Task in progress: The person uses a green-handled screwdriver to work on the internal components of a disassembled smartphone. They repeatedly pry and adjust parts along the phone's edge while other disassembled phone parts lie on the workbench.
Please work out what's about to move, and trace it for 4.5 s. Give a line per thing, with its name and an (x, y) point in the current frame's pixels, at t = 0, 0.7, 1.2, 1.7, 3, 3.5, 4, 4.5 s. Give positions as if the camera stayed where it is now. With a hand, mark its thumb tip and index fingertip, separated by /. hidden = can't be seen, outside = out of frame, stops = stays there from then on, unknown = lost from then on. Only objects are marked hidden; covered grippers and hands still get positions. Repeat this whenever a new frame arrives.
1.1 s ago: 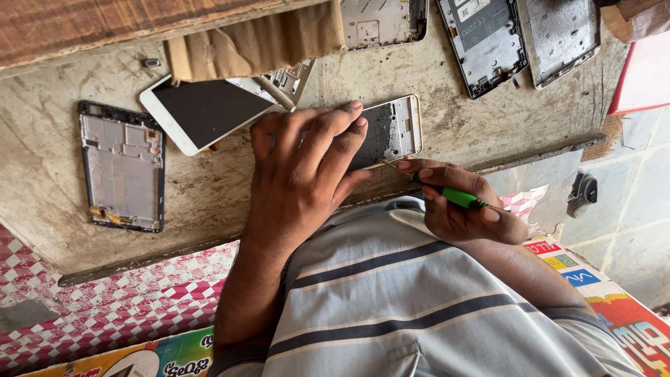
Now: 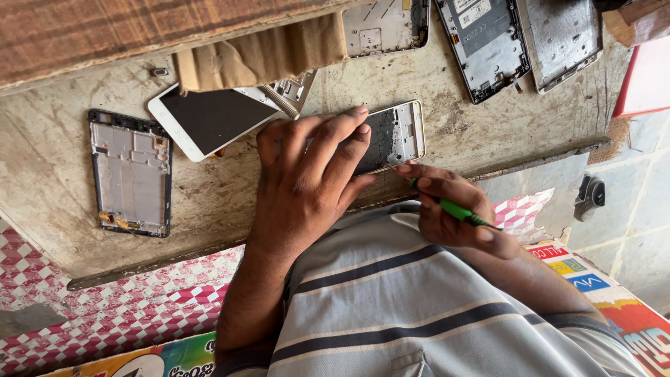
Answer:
green-handled screwdriver: (448, 206) (443, 216) (424, 216) (451, 208) (454, 212) (490, 177) (511, 152) (516, 158)
left hand: (372, 182)/(365, 131) (372, 184)/(365, 134) (372, 185)/(363, 135) (371, 186)/(362, 136) (377, 187)/(366, 136) (372, 187)/(355, 134) outside outside
right hand: (430, 193)/(424, 177) (423, 193)/(429, 189) (409, 200)/(434, 225) (434, 189)/(475, 220) (439, 189)/(487, 230) (466, 174)/(541, 166) (515, 162)/(499, 139) (505, 163)/(502, 142)

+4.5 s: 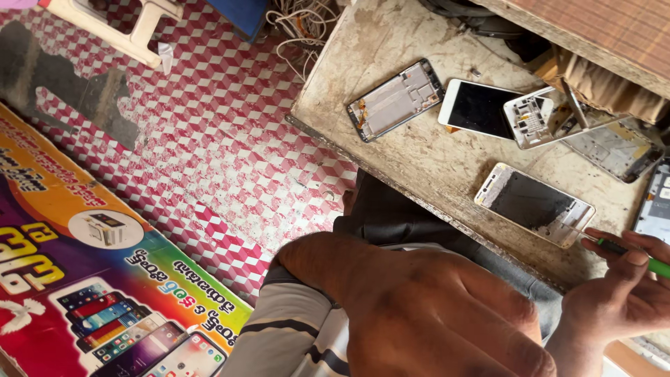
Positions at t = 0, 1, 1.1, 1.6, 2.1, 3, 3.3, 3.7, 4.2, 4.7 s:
green-handled screwdriver: (644, 261) (633, 253) (635, 253) (632, 252) (640, 250) (624, 254) (635, 249) (599, 219) (560, 235) (547, 243)
left hand: outside (493, 351)/(506, 352) (503, 325)/(517, 324) (481, 235)/(502, 206) (495, 239)/(513, 185) (504, 229)/(519, 189) (503, 232)/(514, 199) (484, 231)/(499, 198) (498, 220)/(510, 196) (508, 191)/(508, 180)
right hand: (637, 259)/(631, 248) (617, 249)/outside (620, 248)/outside (613, 253)/outside (640, 253)/outside (613, 249)/outside (623, 249)/outside (598, 227)/(628, 217) (564, 231)/(573, 225) (528, 249)/(544, 229)

